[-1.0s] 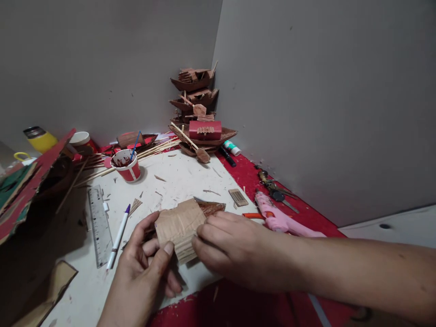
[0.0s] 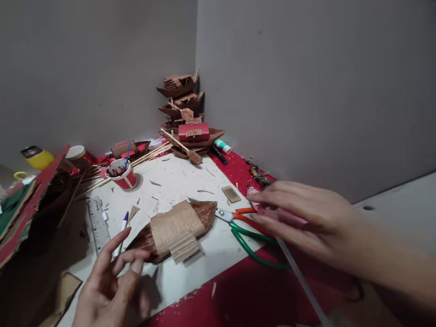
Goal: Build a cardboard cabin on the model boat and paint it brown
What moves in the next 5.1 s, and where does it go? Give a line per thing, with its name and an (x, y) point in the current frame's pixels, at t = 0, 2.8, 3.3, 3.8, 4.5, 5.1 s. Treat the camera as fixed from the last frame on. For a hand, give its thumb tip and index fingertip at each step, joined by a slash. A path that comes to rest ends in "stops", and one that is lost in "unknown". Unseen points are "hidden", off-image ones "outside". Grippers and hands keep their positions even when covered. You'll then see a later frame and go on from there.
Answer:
pink hot glue gun: (272, 208) (356, 182) (312, 178) (286, 176) (252, 205) (277, 212)
small corrugated cardboard piece: (231, 194) (231, 194) (231, 194) (248, 216) outside outside
left hand: (143, 256)/(126, 230) outside/(102, 316) (242, 199)/(230, 191) (254, 224)/(252, 224) outside outside/(195, 272)
right hand: (259, 215)/(249, 203) (329, 195)/(294, 209) unknown

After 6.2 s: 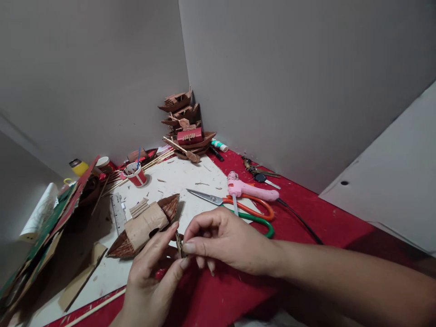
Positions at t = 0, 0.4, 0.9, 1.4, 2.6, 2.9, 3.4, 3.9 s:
small corrugated cardboard piece: (180, 245) (178, 242) (178, 245) (177, 244) (177, 252) (179, 250) (184, 247) (182, 234)
left hand: (184, 258)/(178, 226) (179, 257)/(175, 227) (178, 258)/(174, 228) (178, 254)/(170, 226) (177, 263)/(181, 276) (173, 263)/(178, 270) unknown
right hand: (178, 254)/(185, 251) (187, 247)/(183, 252) (185, 248)/(179, 256) (189, 252)/(186, 261) (190, 258)/(194, 271) (190, 259)/(187, 260) (196, 235)/(197, 242) (190, 238)/(196, 230)

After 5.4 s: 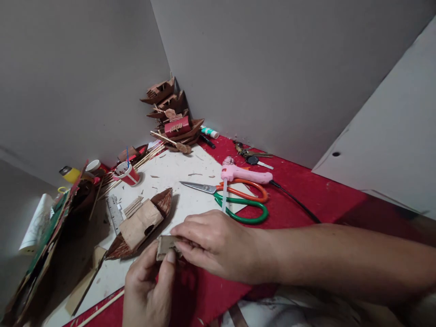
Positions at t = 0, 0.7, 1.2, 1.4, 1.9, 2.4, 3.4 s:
small corrugated cardboard piece: (168, 248) (180, 260) (182, 283) (163, 264) (143, 237) (162, 256) (175, 273)
left hand: (176, 253)/(180, 250) (179, 255)/(188, 280) (176, 256)/(192, 287) (161, 244)/(171, 267) (148, 242)/(147, 234) (162, 258)/(170, 263) (172, 263)/(181, 280)
right hand: (177, 248)/(179, 248) (181, 251)/(179, 257) (180, 277)/(182, 277) (194, 300)/(188, 303) outside (197, 277)/(190, 249) (178, 286)/(185, 267)

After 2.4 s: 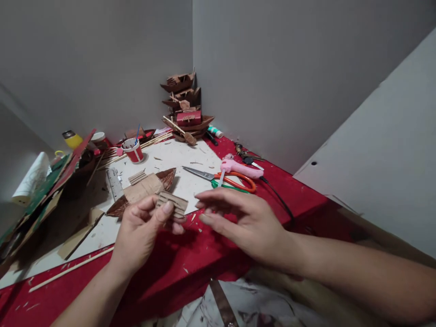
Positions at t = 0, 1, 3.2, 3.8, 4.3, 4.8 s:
pink hot glue gun: (239, 168) (239, 168) hidden (181, 209) (182, 210) (193, 205)
small corrugated cardboard piece: (172, 204) (182, 216) (142, 220) (145, 213) stops
left hand: (173, 205)/(177, 212) (179, 211)/(183, 226) (137, 225)/(137, 221) (141, 217)/(141, 213) stops
right hand: (201, 218)/(197, 201) (190, 215)/(189, 215) unknown

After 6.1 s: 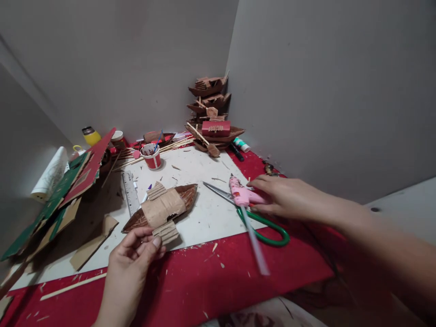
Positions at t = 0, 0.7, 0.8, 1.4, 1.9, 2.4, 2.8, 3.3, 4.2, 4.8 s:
small corrugated cardboard piece: (166, 233) (179, 231) (174, 231) (168, 222) (168, 221) (170, 222) (174, 219) (176, 221) (174, 223) (173, 224)
left hand: (161, 237)/(152, 231) (151, 236)/(135, 224) (151, 234)/(130, 218) (160, 220)/(139, 204) (160, 220)/(140, 204) (168, 218)/(140, 204) (168, 217)/(140, 205) (170, 218)/(141, 205) (164, 219)/(139, 206) (171, 217)/(141, 204)

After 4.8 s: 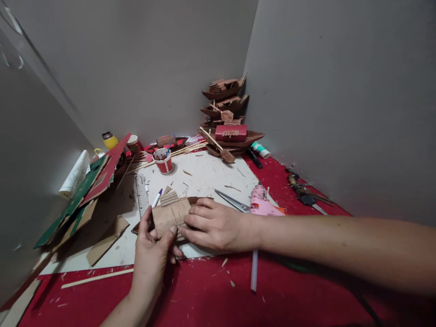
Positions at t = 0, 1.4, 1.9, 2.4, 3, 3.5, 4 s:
model boat with plain cardboard cabin: (171, 216) (177, 233) (181, 231) (187, 225) (190, 219) stops
pink hot glue gun: (264, 204) (264, 204) (264, 204) (264, 204) (264, 204) (266, 205) (295, 190)
small corrugated cardboard piece: (181, 233) (184, 249) (190, 246) (202, 234) (209, 224) (213, 224) (213, 217)
left hand: (179, 225)/(152, 208) (116, 262)/(99, 243) (152, 238)/(123, 201) (161, 236)/(138, 205) (167, 247)/(161, 226) (172, 264)/(176, 248) (139, 249)/(138, 234)
right hand: (192, 237)/(181, 231) (262, 276)/(246, 263) (370, 295)/(339, 271) (408, 311)/(367, 281) (363, 263)/(338, 245) (276, 218)/(276, 212) (326, 209)/(309, 208)

